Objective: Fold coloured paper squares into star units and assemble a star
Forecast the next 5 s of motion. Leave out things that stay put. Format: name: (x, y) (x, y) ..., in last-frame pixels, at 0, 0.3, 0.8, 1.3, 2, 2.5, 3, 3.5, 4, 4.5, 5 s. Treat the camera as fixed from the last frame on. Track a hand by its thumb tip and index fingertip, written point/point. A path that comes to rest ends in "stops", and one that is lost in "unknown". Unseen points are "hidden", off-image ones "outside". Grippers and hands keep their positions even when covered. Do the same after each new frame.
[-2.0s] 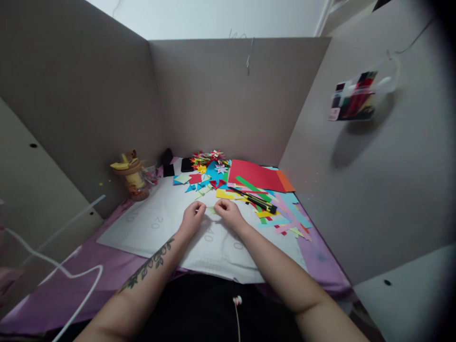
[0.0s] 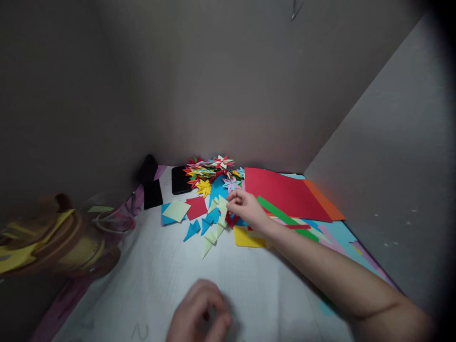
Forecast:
pale green folded paper unit: (222, 206) (218, 252) (199, 259) (196, 256) (183, 244) (204, 257) (224, 236) (207, 253) (178, 239) (186, 246) (192, 251)
pale green folded paper unit: (209, 242) (209, 242) (209, 242) (208, 241) (197, 281) (197, 287) stops
pale green folded paper unit: (220, 227) (220, 227) (220, 227) (221, 225) (209, 257) (207, 262) (205, 267) stops
left hand: (229, 315)/(225, 323) (218, 256)/(214, 254) (199, 251)/(192, 268) (195, 251)/(190, 267) (185, 238)/(181, 251) (205, 254)/(198, 267) (194, 257)/(197, 261) (202, 256)/(200, 251) (179, 235)/(177, 247) (186, 240)/(182, 248) (193, 245)/(191, 253)
right hand: (228, 206)/(229, 201) (224, 251)/(225, 248) (221, 263)/(218, 266) (211, 278)/(205, 243) (212, 336)/(194, 282) (217, 279)/(215, 257) (229, 235)/(231, 231) (211, 260)/(217, 258) (220, 247)/(217, 249) (229, 218)/(223, 216) (227, 212)/(224, 213)

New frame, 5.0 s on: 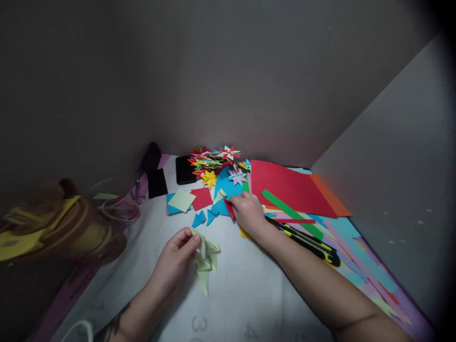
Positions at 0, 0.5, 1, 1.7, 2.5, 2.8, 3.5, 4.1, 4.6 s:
pale green folded paper unit: (199, 241) (203, 250) (203, 249) (203, 244) (203, 245) (202, 245) (201, 244) (207, 248) (209, 250)
red folded paper unit: (229, 208) (206, 230) (211, 246) (210, 235) stops
left hand: (201, 236)/(199, 243) (204, 244)/(206, 246) (203, 243)/(206, 245) (203, 241)/(198, 246) (203, 239)/(198, 251) (202, 243)/(196, 254) (203, 242)/(195, 236) (200, 244)/(203, 246) (197, 245)/(203, 249)
right hand: (233, 204)/(230, 205) (211, 244)/(201, 234) (213, 233)/(213, 233) (215, 236)/(214, 231) (213, 240)/(213, 233) (209, 244)/(211, 236) (210, 246)/(210, 233) (213, 240)/(213, 230) (214, 241)/(212, 231)

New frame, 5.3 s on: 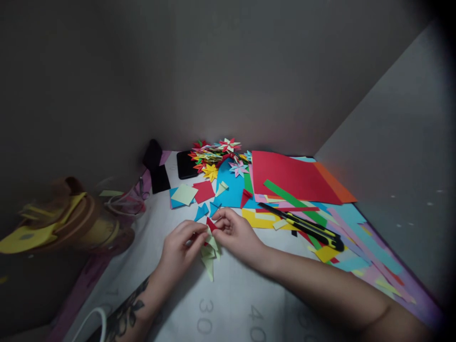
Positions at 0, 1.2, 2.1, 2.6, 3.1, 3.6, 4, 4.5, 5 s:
pale green folded paper unit: (210, 238) (208, 241) (211, 241) (218, 219) (228, 226) (223, 207) (221, 216) (221, 217) (221, 220)
red folded paper unit: (211, 225) (208, 229) (213, 226) (224, 208) (232, 216) (232, 203) (226, 208) stops
blue folded paper unit: (202, 211) (202, 211) (202, 211) (202, 211) (203, 207) (211, 214) (213, 215) (213, 217) (215, 218)
left hand: (204, 235)/(208, 232) (204, 227)/(201, 238) (201, 225)/(198, 236) (193, 217)/(192, 225) (205, 210)/(200, 204) (213, 213)/(207, 222) (212, 215)/(208, 218) (211, 216)/(208, 220) (214, 216)/(210, 221)
right hand: (215, 232)/(213, 221) (213, 234)/(211, 225) (212, 233)/(213, 221) (218, 214)/(222, 215) (231, 224)/(228, 220) (228, 204)/(227, 206) (226, 210)/(222, 209) (227, 211)/(224, 208) (224, 213)/(222, 209)

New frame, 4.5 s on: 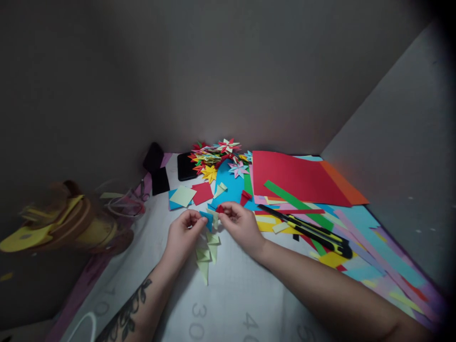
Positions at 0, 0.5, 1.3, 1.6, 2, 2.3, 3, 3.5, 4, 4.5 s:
left hand: (206, 218)/(203, 222) (208, 218)/(205, 224) (210, 219)/(206, 226) (209, 219)/(204, 225) (209, 219)/(202, 225) (208, 219)/(200, 210) (206, 222)/(209, 216) (205, 221)/(207, 214) (200, 220)/(205, 224) (199, 215)/(199, 214)
right hand: (221, 213)/(219, 211) (219, 216)/(217, 211) (217, 217)/(216, 214) (217, 220)/(214, 211) (216, 220)/(214, 211) (214, 221)/(214, 211) (217, 219)/(216, 211) (216, 219)/(217, 211) (219, 219)/(219, 209) (223, 210)/(227, 201)

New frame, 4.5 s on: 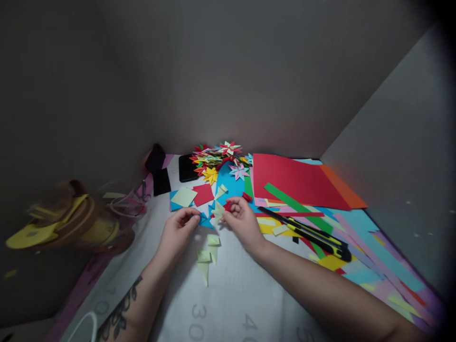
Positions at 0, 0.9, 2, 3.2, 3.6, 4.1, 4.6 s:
pale green folded paper unit: (219, 213) (215, 216) stops
red folded paper unit: (229, 205) (223, 212) (220, 219) stops
blue folded paper unit: (204, 220) (210, 227) (209, 229) (214, 228) (214, 229) (211, 231) (214, 229)
left hand: (200, 216)/(200, 215) (206, 222)/(202, 216) (207, 220)/(201, 218) (205, 223)/(210, 222) (206, 226)/(212, 224) (206, 224)/(204, 225) (209, 224)/(210, 221)
right hand: (223, 211)/(227, 202) (219, 216)/(222, 208) (214, 224)/(216, 213) stops

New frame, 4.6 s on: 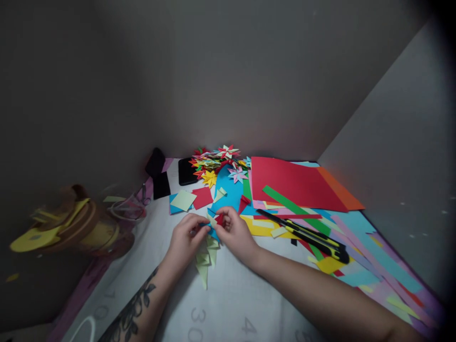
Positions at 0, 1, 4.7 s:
left hand: (208, 227)/(209, 225) (204, 219)/(202, 228) (249, 207)/(249, 194)

